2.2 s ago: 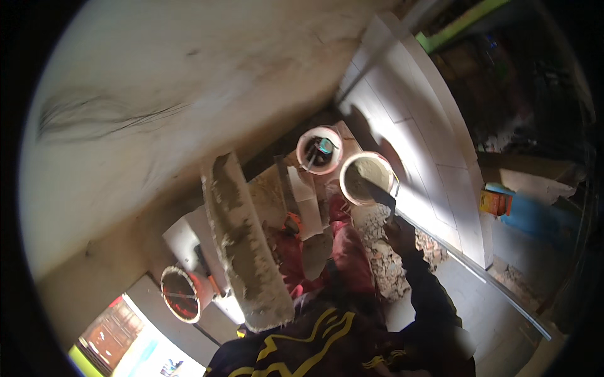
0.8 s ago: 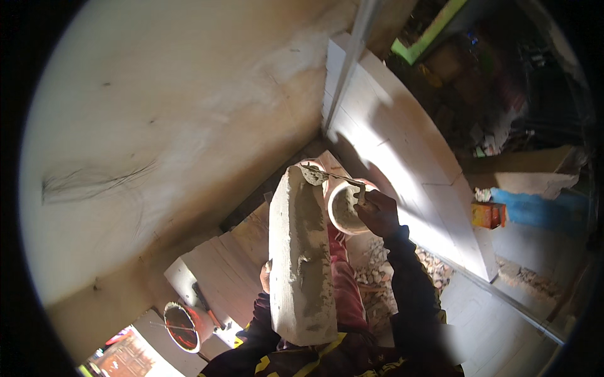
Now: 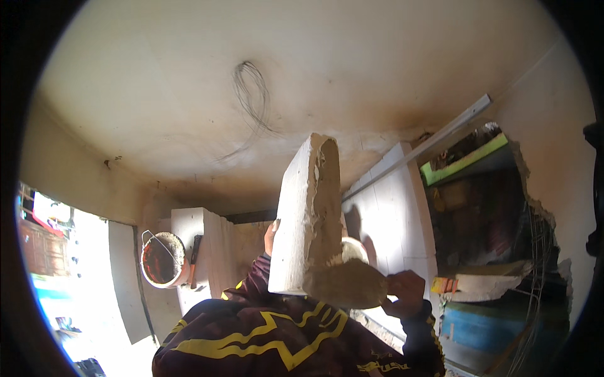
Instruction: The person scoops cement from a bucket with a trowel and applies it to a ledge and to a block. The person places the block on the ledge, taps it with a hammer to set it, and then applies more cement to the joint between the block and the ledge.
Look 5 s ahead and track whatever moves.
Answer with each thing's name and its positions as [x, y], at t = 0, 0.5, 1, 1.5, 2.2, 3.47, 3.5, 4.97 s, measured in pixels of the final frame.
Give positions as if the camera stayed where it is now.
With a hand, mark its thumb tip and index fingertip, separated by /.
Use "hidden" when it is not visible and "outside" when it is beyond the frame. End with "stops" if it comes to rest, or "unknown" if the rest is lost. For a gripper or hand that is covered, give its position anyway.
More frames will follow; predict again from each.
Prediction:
white lightweight concrete block: [307, 217] [298, 225] [276, 206] [262, 203] [228, 196] [215, 216] [216, 217] [273, 231]
cement trowel: [354, 285] [330, 146] [300, 236] [299, 244] [318, 218] [200, 177] [210, 180] [333, 263]
left hand: [275, 223]/[291, 218] [263, 233]/[282, 224] [247, 222]/[257, 215] [232, 222]/[244, 210] [204, 226]/[215, 211] [220, 262]/[187, 228] [221, 262]/[188, 228] [270, 255]/[263, 243]
right hand: [379, 287]/[387, 288] [354, 187]/[361, 175] [348, 261]/[348, 249] [337, 282]/[349, 272] [351, 281]/[334, 277] [263, 195]/[253, 183] [270, 200]/[262, 188] [325, 268]/[325, 270]

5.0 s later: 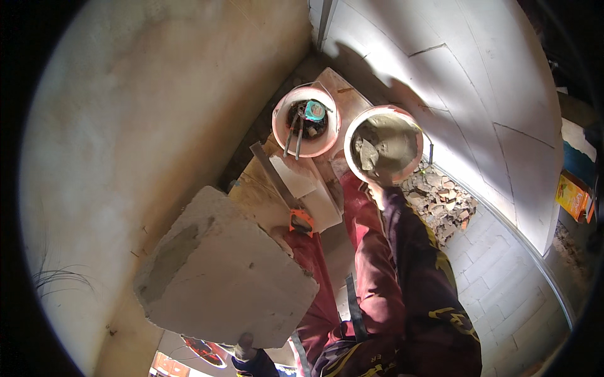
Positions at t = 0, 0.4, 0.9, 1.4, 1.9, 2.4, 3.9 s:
white lightweight concrete block: [225, 273] [249, 277] outside outside outside outside outside
cement trowel: [368, 160] [398, 169] [354, 191] [379, 189] [362, 150] [347, 182] hidden
left hand: [247, 344]/[230, 311] [264, 348]/[211, 305] outside outside outside outside outside
right hand: [362, 177]/[364, 179] [421, 223]/[414, 216] [463, 371]/[481, 367] unknown

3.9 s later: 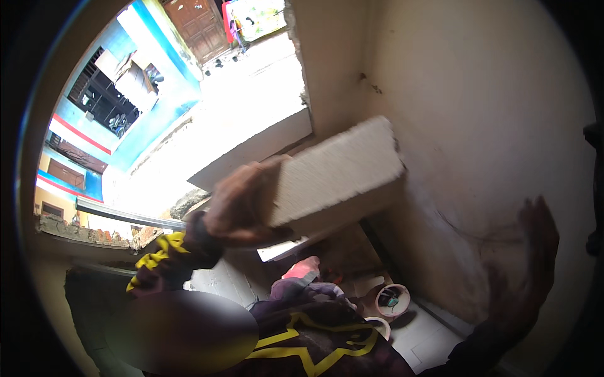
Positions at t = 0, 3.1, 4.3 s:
white lightweight concrete block: [335, 176] [266, 116] [254, 115]
left hand: [282, 232]/[281, 162] [226, 121]/[220, 96] [284, 201]/[286, 205]

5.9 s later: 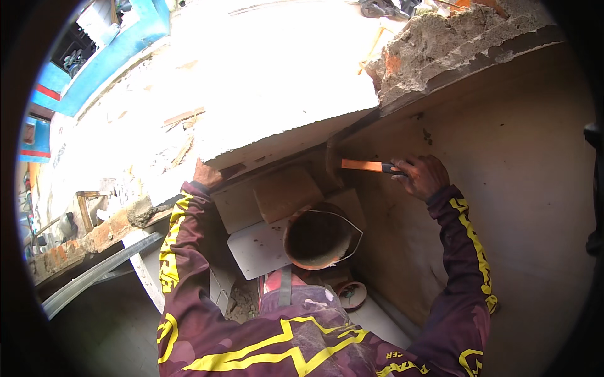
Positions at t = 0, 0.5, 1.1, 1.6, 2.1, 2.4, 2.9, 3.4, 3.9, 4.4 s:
white lightweight concrete block: [291, 124] [298, 124] [299, 122] [300, 126] [300, 125] [301, 123] [301, 121] [309, 120] stops
claw hammer with orange and black handle: [364, 166] [367, 189] [438, 129] [412, 134] [428, 127] [397, 139] [223, 227] [212, 210] [197, 231] [190, 244]
left hand: [240, 167]/[235, 156] [224, 162]/[217, 134] [229, 163]/[216, 143] [225, 162]/[218, 149] [225, 164]/[220, 150] [233, 167]/[220, 145] [257, 141]/[251, 91] [257, 147]/[257, 96] stops
right hand: [397, 177]/[395, 162] [400, 210]/[400, 191] [445, 192]/[443, 173] [421, 185]/[422, 167] [421, 184]/[427, 163] [406, 193]/[408, 170] [251, 266]/[249, 241] [221, 244]/[225, 217] [210, 257]/[211, 229] [208, 264]/[201, 233]

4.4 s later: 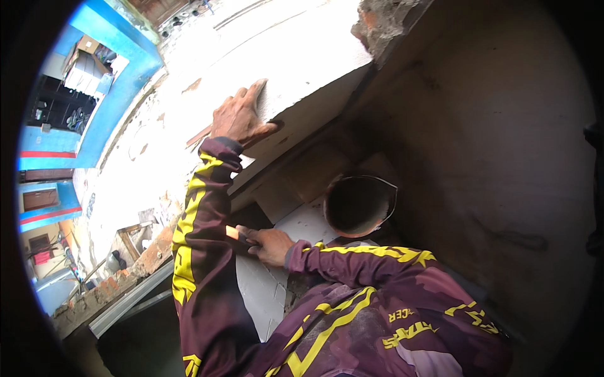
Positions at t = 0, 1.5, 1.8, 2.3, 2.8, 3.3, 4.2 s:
white lightweight concrete block: [314, 92] [313, 82] [296, 101] stops
claw hammer with orange and black handle: [234, 234] [244, 201] [303, 203] [200, 159] [181, 172] [196, 147] [295, 26]
left hand: [273, 126]/[263, 80] [280, 121]/[262, 77] [218, 84]/[213, 53] [265, 155]/[243, 137] [268, 153]/[247, 134] [266, 148]/[246, 130] [264, 144]/[237, 136]
right hand: [254, 248]/[243, 221] [263, 234]/[262, 201] [346, 244]/[332, 213] [241, 115]/[199, 138] [188, 140]/[168, 168] [214, 108]/[192, 122] [311, 26]/[308, 33]

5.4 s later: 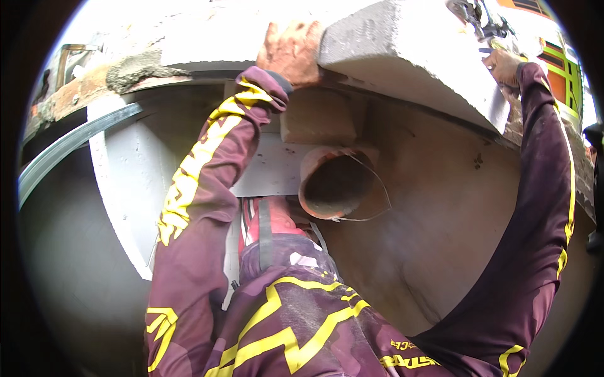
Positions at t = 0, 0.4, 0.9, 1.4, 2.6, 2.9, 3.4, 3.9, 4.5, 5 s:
claw hammer with orange and black handle: [491, 47] [491, 53] [562, 135] [432, 178] [429, 162] [529, 227] [523, 183] [531, 200] [546, 210] [500, 159]
left hand: [326, 66]/[317, 23] [333, 72]/[314, 24] [332, 82]/[314, 27] [335, 73]/[329, 48] [321, 71]/[317, 50] [279, 56]/[283, 47] [289, 60]/[288, 40] [327, 84]/[314, 48] [308, 71]/[300, 36] [319, 74]/[320, 29]
right hand: [490, 67]/[478, 54] [488, 74]/[473, 61] [540, 165]/[548, 154] [413, 164]/[404, 182] [409, 151]/[403, 167] [503, 250]/[496, 241] [505, 218]/[498, 219] [513, 228]/[504, 225] [516, 214]/[510, 209] [481, 184]/[472, 187]

